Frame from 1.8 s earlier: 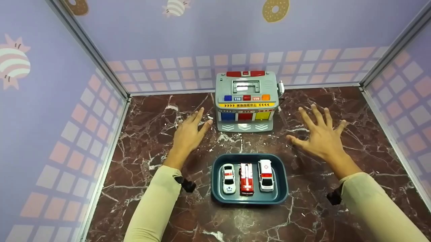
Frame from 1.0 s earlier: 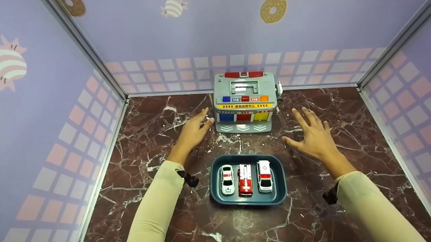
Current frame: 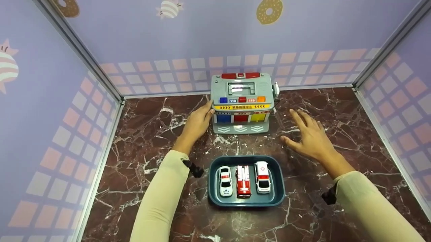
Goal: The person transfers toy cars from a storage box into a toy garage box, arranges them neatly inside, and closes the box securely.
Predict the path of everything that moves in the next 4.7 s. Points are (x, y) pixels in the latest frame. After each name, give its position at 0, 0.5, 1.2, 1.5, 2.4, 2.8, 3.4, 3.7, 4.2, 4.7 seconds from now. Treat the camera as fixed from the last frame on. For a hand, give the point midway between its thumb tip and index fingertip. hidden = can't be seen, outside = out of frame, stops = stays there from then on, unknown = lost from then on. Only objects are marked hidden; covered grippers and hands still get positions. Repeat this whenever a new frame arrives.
right hand: (284, 121) (287, 122) (286, 123) (284, 122) (274, 112) (271, 109) (265, 106) (262, 104) (260, 102) (259, 100)

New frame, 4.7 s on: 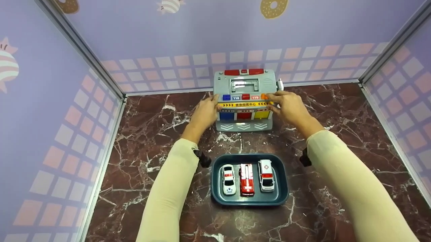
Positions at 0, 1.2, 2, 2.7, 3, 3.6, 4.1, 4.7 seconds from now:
right hand: (263, 97) (263, 99) (264, 99) (264, 98) (264, 99) (268, 104) (266, 115) (263, 134)

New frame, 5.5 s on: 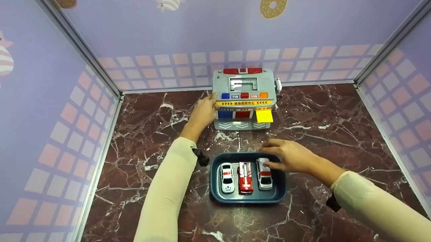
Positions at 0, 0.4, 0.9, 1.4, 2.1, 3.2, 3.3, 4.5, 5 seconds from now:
white toy ambulance: (265, 173) (265, 173) (265, 173) (265, 173) (264, 175) (265, 178) (265, 178) (267, 169) (272, 159)
right hand: (259, 155) (259, 161) (259, 166) (260, 170) (257, 175) (257, 181) (257, 182) (258, 171) (263, 160)

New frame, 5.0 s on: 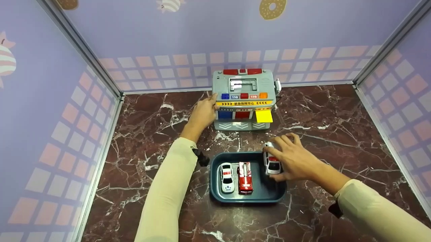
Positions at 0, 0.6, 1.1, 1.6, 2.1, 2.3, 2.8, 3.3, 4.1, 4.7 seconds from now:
white toy ambulance: (272, 159) (281, 147) (288, 138) (287, 135) (279, 136) (276, 136) (269, 137) (264, 135) (262, 132) (261, 129)
right hand: (263, 160) (273, 149) (280, 139) (279, 136) (272, 136) (268, 136) (261, 136) (256, 134) (258, 134) (259, 133)

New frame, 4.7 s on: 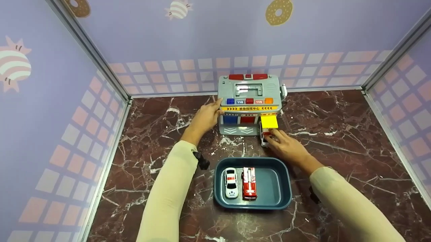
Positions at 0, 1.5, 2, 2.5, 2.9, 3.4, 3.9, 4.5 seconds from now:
right hand: (264, 138) (265, 136) (264, 135) (263, 135) (264, 134) (263, 129) (264, 132) (265, 136)

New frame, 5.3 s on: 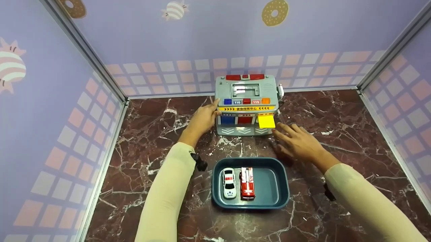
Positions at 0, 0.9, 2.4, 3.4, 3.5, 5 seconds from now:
right hand: (273, 136) (276, 126) (262, 117) (259, 113) (258, 114) (258, 110)

